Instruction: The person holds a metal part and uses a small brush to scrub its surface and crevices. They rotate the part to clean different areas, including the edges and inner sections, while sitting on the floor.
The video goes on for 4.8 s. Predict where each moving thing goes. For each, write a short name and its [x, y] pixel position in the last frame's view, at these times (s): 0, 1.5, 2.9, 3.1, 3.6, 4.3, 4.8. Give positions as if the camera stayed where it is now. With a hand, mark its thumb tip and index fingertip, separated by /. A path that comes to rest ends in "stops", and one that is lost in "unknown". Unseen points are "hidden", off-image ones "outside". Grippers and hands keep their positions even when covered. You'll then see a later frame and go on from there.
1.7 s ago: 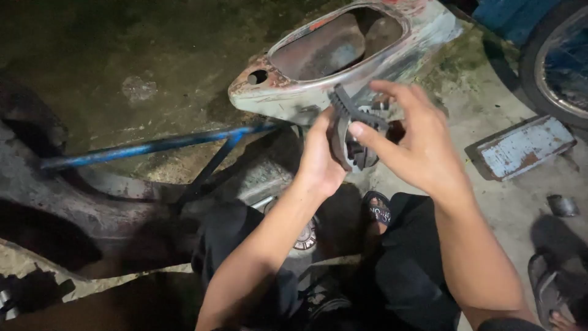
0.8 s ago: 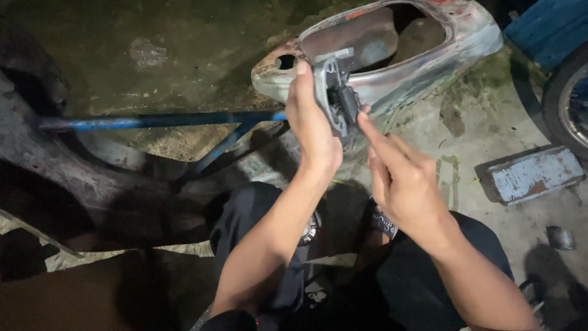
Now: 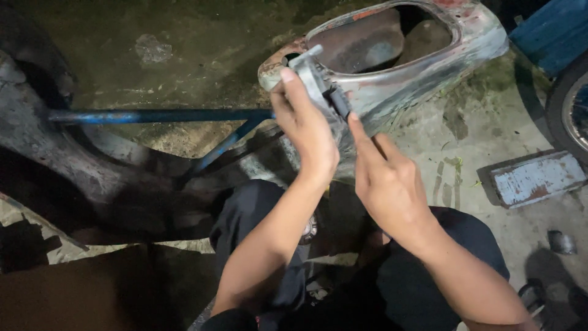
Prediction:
gray metal carburetor part: [314, 83] [339, 98] [320, 93] [324, 95] [323, 96] [360, 120] [354, 117]
small black brush: [343, 107] [359, 108] [358, 129] [356, 126] [351, 127] [376, 113] [372, 118]
left hand: [285, 79]/[301, 89] [314, 94]/[322, 95] [284, 80]/[323, 83] [291, 79]/[330, 86] [294, 75]/[329, 78] [334, 94]/[348, 112] [326, 90]/[342, 99]
right hand: [363, 150]/[354, 117] [382, 149]/[371, 114] [385, 165]/[372, 133] [381, 165]/[370, 135] [374, 167]/[365, 132] [393, 152]/[389, 116] [389, 159]/[384, 122]

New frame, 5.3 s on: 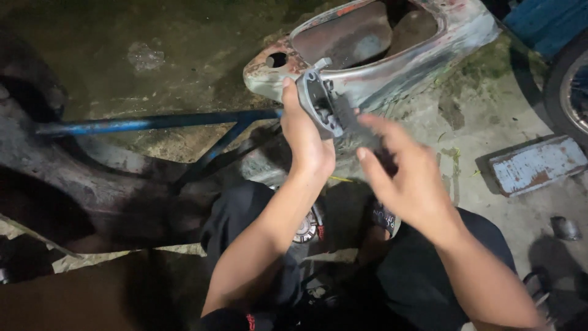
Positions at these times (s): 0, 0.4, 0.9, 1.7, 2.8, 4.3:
gray metal carburetor part: [320, 101] [338, 114] [313, 137] [321, 78] [346, 132] [342, 116]
small black brush: [358, 131] [367, 98] [327, 114] [350, 112] [363, 161] [363, 119]
left hand: [287, 83]/[326, 86] [312, 82]/[327, 92] [294, 113]/[301, 110] [346, 62]/[315, 65] [335, 108]/[340, 118] [324, 82]/[330, 104]
right hand: [364, 150]/[362, 117] [333, 114]/[369, 106] [315, 146]/[317, 124] [367, 133]/[371, 139] [355, 160]/[361, 172] [371, 128]/[377, 132]

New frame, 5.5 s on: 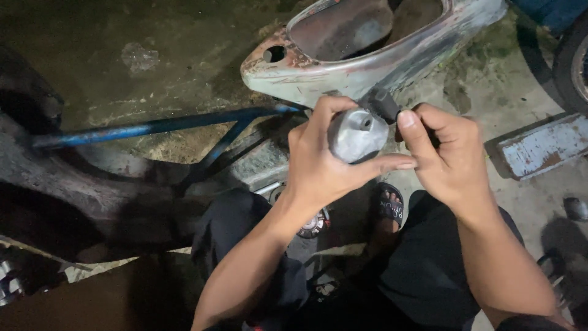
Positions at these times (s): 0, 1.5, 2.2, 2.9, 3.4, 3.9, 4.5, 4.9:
gray metal carburetor part: [358, 134] [333, 106] [332, 103] [314, 100] [319, 92] [321, 96] [319, 98] [313, 99]
small black brush: [388, 107] hidden [373, 115] [328, 108] [337, 108] [338, 109] [339, 122] [334, 121]
left hand: [403, 165]/[350, 110] [310, 68]/[344, 88] [314, 65]/[345, 84] [296, 61]/[318, 74] [298, 56]/[316, 73] [302, 61]/[320, 76] [300, 66]/[309, 85] [291, 67]/[301, 85]

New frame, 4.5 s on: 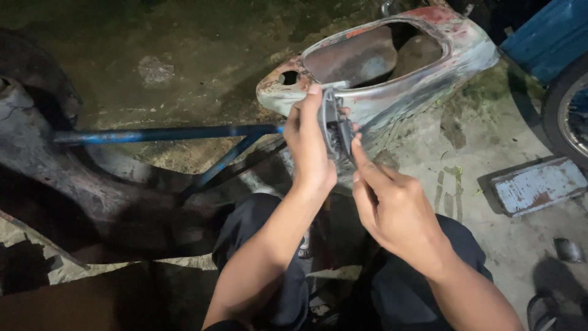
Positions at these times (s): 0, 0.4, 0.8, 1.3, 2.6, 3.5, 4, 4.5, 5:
gray metal carburetor part: [332, 120] [326, 120] [328, 120] [323, 117] [309, 106] [332, 105] [324, 109] [339, 116] [343, 117]
small black brush: [348, 143] [344, 141] [346, 142] [343, 147] [333, 183] [342, 164] [350, 147] [356, 145] [358, 151]
left hand: [317, 90]/[323, 107] [310, 90]/[315, 107] [311, 90]/[318, 108] [303, 89]/[327, 101] [278, 94]/[313, 83] [304, 85]/[338, 86] [287, 82]/[308, 78] [322, 89]/[327, 111] [333, 95]/[335, 117]
right hand: [358, 179]/[355, 139] [356, 176]/[350, 139] [360, 173]/[352, 138] [360, 183]/[350, 149] [348, 205]/[356, 206] [318, 158]/[319, 155] [364, 163]/[356, 136] [364, 168]/[357, 145] [369, 175]/[362, 154]

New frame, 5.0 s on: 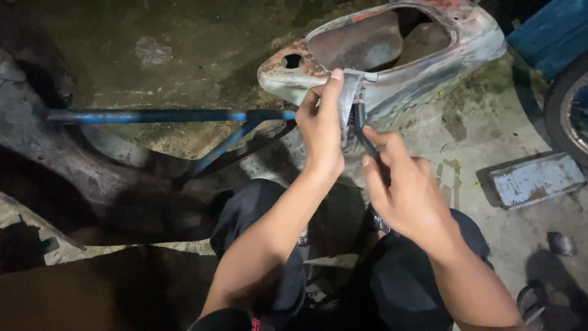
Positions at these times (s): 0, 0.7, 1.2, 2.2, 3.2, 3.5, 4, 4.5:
gray metal carburetor part: [348, 101] [343, 108] [330, 101] [334, 104] [327, 100] [340, 109] [319, 108] [326, 100]
small black brush: [363, 136] [367, 137] [358, 141] [350, 131] [367, 136] [377, 128] [357, 141] [360, 141]
left hand: [339, 77]/[340, 101] [335, 79]/[333, 95] [318, 78]/[324, 86] [321, 81]/[326, 89] [309, 70]/[324, 85] [324, 79]/[341, 84] [295, 83]/[324, 84] [304, 74]/[327, 80]
right hand: [373, 161]/[367, 139] [369, 157]/[368, 125] [361, 163]/[358, 135] [353, 174]/[352, 135] [371, 162]/[371, 126] [380, 152]/[380, 119] [361, 170]/[360, 134] [364, 167]/[365, 133]

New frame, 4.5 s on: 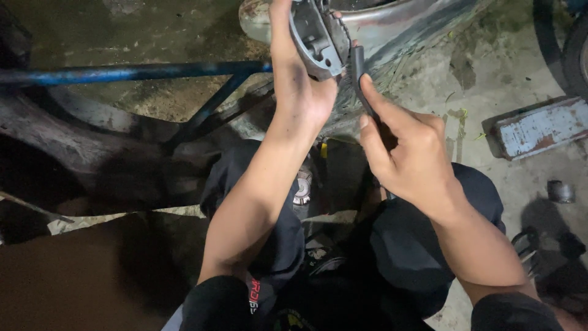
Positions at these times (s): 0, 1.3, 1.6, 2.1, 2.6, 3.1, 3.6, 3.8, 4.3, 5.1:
gray metal carburetor part: [319, 39] [335, 37] [328, 40] [336, 50] [338, 54] [318, 40] [320, 44] [329, 51] [352, 62] [348, 64]
small black brush: [361, 90] [387, 73] [380, 77] [382, 75] [383, 77] [369, 90] [368, 75] [372, 69] [391, 55] [388, 55]
left hand: [290, 4]/[319, 10] [314, 0]/outside [305, 3]/[329, 3] [329, 9]/[336, 11] [336, 8]/[353, 29] outside/[313, 9] [297, 3]/[311, 13] [311, 9]/[323, 16] [340, 19]/[345, 34] [336, 20]/[344, 34]
right hand: [365, 121]/[366, 80] [389, 103]/[392, 59] [384, 105]/[386, 63] [385, 103]/[388, 60] [389, 104]/[388, 63] [377, 113]/[372, 75] [375, 100]/[373, 63] [376, 95]/[378, 55] [388, 81]/[396, 43] [387, 83]/[397, 44]

